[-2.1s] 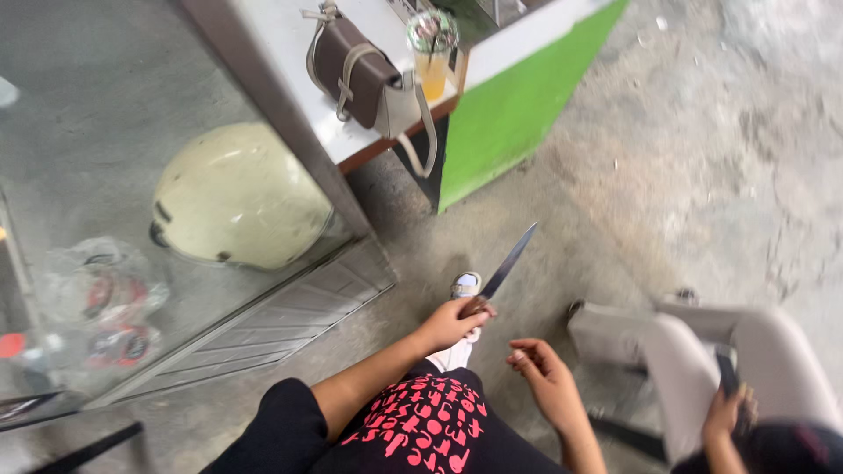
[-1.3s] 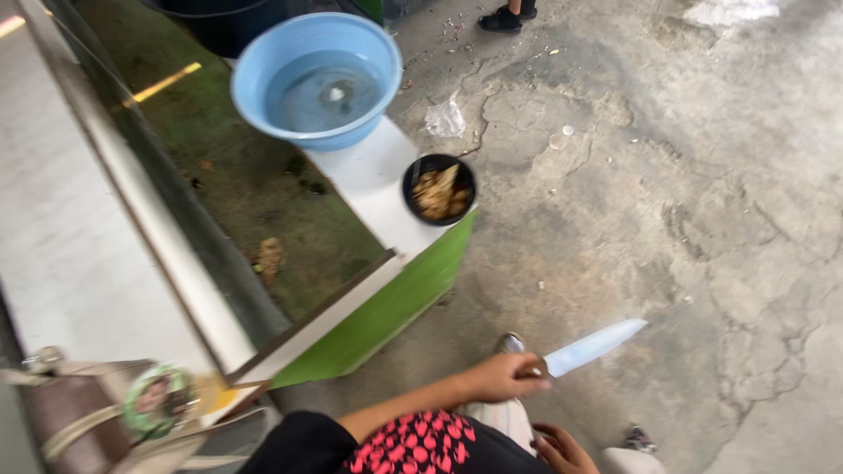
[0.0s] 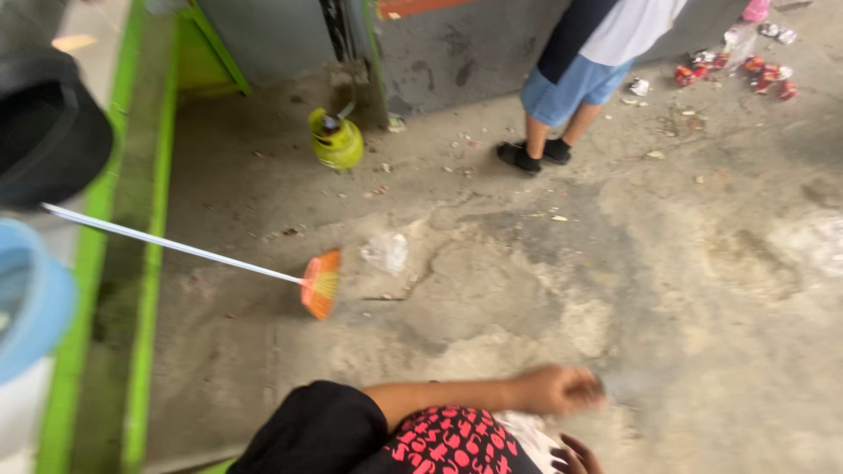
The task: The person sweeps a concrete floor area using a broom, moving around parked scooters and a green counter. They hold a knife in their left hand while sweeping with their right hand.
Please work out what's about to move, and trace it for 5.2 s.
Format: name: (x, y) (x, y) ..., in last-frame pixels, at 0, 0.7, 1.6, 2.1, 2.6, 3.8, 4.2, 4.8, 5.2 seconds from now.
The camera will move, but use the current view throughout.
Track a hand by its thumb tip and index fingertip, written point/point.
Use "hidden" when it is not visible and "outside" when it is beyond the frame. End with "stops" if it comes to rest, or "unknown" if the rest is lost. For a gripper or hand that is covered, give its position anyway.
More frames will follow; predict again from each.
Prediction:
kitchen knife with wooden handle: (616, 387) (713, 177) (799, 5) outside outside outside outside outside outside
green plastic cutting board: hidden hidden outside outside outside outside outside (827, 40) (789, 75)
left hand: (591, 405)/(593, 396) (733, 177)/(713, 188) (807, 12)/(791, 19) outside outside outside outside outside outside
right hand: (548, 410)/(546, 396) (793, 231)/(779, 222) outside outside outside outside outside outside outside/(827, 36)

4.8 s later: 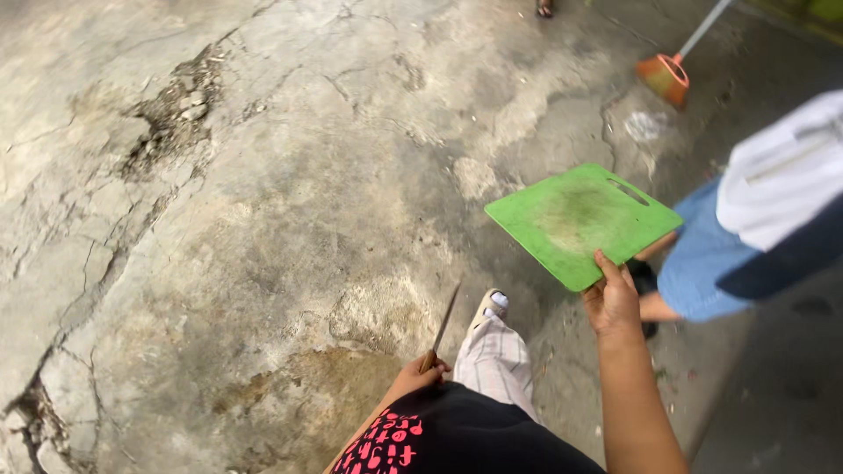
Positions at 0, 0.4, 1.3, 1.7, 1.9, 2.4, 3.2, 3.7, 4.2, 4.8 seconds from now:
kitchen knife with wooden handle: (443, 328) (452, 225) (405, 21) (425, 36) (478, 18) outside outside outside outside outside
green plastic cutting board: (584, 224) (602, 111) outside outside stops
orange broom with pale blue handle: (698, 34) (698, 34) (698, 34) (698, 34) (698, 34) (698, 34) (698, 34) (698, 34) (698, 34) outside
left hand: (442, 365)/(446, 364) (464, 227)/(458, 229) (410, 38)/(410, 46) (434, 36)/(432, 44) (472, 31)/(468, 42) outside outside outside outside outside
right hand: (602, 255)/(604, 241) (613, 127)/(618, 117) outside outside (519, 16)/(515, 22) outside outside outside outside outside

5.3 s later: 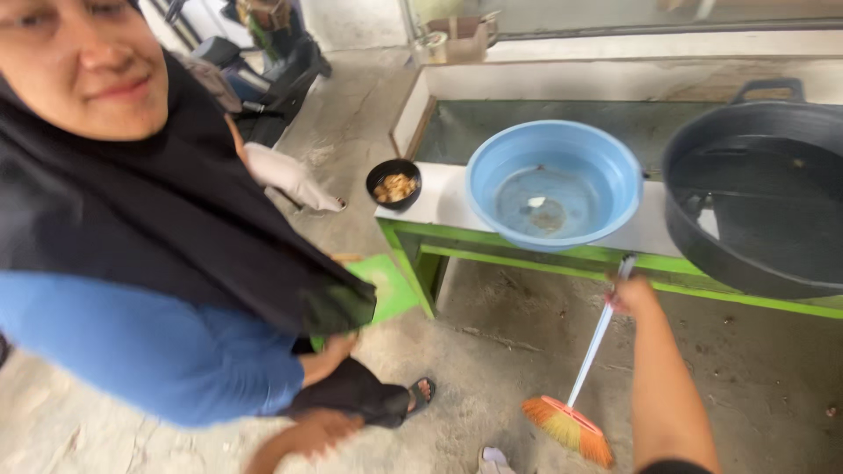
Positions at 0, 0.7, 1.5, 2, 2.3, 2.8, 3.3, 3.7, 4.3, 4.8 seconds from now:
kitchen knife with wooden handle: outside outside outside outside outside outside outside outside (12, 205) (15, 172)
orange broom with pale blue handle: (593, 349) outside (347, 461) (300, 417) (239, 387) (222, 369) (179, 287) (148, 250) (167, 221) (146, 151)
left hand: (347, 422)/(344, 427) outside outside outside outside outside outside outside (6, 208)/(16, 216) (15, 171)/(21, 178)
right hand: (604, 273)/(607, 283) outside outside (223, 454)/(234, 452) (133, 423)/(144, 425) (83, 394)/(91, 397) (29, 284)/(38, 287) (4, 245)/(12, 247) (37, 188)/(40, 191) (32, 115)/(33, 116)

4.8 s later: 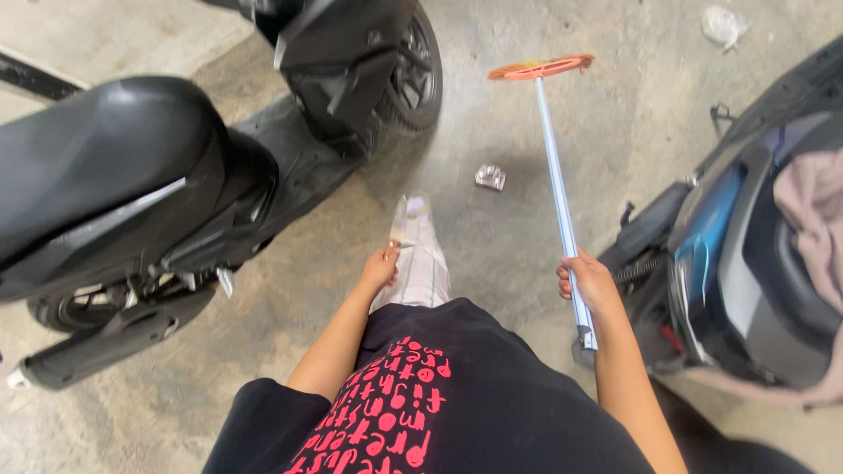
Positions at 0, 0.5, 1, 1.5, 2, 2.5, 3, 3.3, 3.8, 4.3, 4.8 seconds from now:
kitchen knife with wooden handle: (396, 230) (423, 40) outside outside outside outside outside outside outside outside outside
orange broom with pale blue handle: (558, 195) (526, 27) outside outside outside outside outside outside outside outside outside
crumpled clear plastic bag: (722, 25) (722, 25) (722, 25) (722, 25) (722, 25) (722, 25) (722, 25) (722, 25) (722, 25) outside hidden
left hand: (403, 243)/(401, 256) (415, 65)/(404, 77) outside outside outside outside outside outside outside outside outside
right hand: (566, 259)/(563, 258) (539, 69)/(536, 73) outside outside outside outside outside outside outside outside outside

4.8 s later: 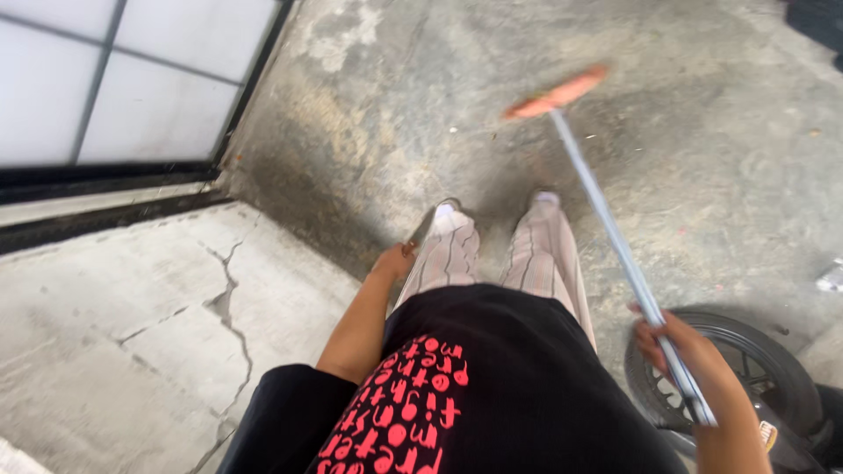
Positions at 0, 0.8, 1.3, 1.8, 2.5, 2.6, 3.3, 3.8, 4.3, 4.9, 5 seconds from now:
kitchen knife with wooden handle: (419, 233) (355, 270) (368, 190) (515, 105) outside outside (618, 65) outside (632, 128) (714, 146) (734, 118)
orange broom with pale blue handle: (615, 241) (678, 271) (735, 152) (758, 69) (721, 209) (617, 241) (559, 190) (691, 292) (528, 372) outside outside
left hand: (416, 252)/(407, 247) (357, 279)/(355, 283) (376, 205)/(365, 216) (502, 126)/(487, 127) outside outside (614, 42)/(607, 39) outside (620, 133)/(606, 118) (704, 148)/(695, 132) (733, 131)/(717, 114)
right hand: (650, 325)/(629, 307) (693, 306)/(691, 323) (751, 233)/(725, 218) (720, 135)/(709, 138) (633, 232)/(625, 231) (537, 240)/(521, 239) (519, 167)/(506, 163) (625, 282)/(622, 278) (511, 375)/(504, 375) outside outside

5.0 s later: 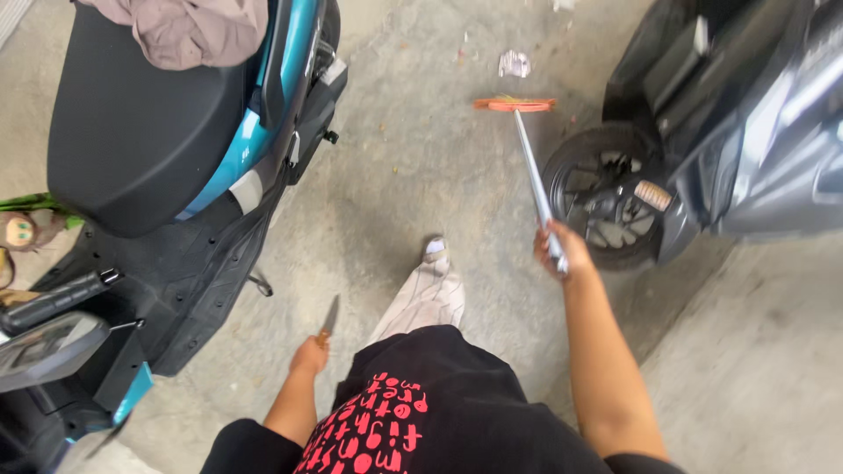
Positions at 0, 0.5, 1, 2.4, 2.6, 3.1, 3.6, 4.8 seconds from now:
kitchen knife with wooden handle: (328, 323) (409, 186) (362, 195) (418, 169) (405, 147) (359, 24) outside outside
orange broom with pale blue handle: (536, 182) (571, 134) outside outside outside outside outside outside
small silver foil wrapper: (514, 63) outside outside outside hidden hidden hidden hidden
left hand: (336, 327)/(326, 331) (402, 213)/(395, 212) (378, 199)/(381, 216) (431, 170)/(434, 184) (418, 149)/(416, 166) (366, 34)/(362, 49) (370, 3)/(362, 16) outside
right hand: (552, 221)/(542, 223) (588, 158)/(585, 164) outside outside outside outside outside outside

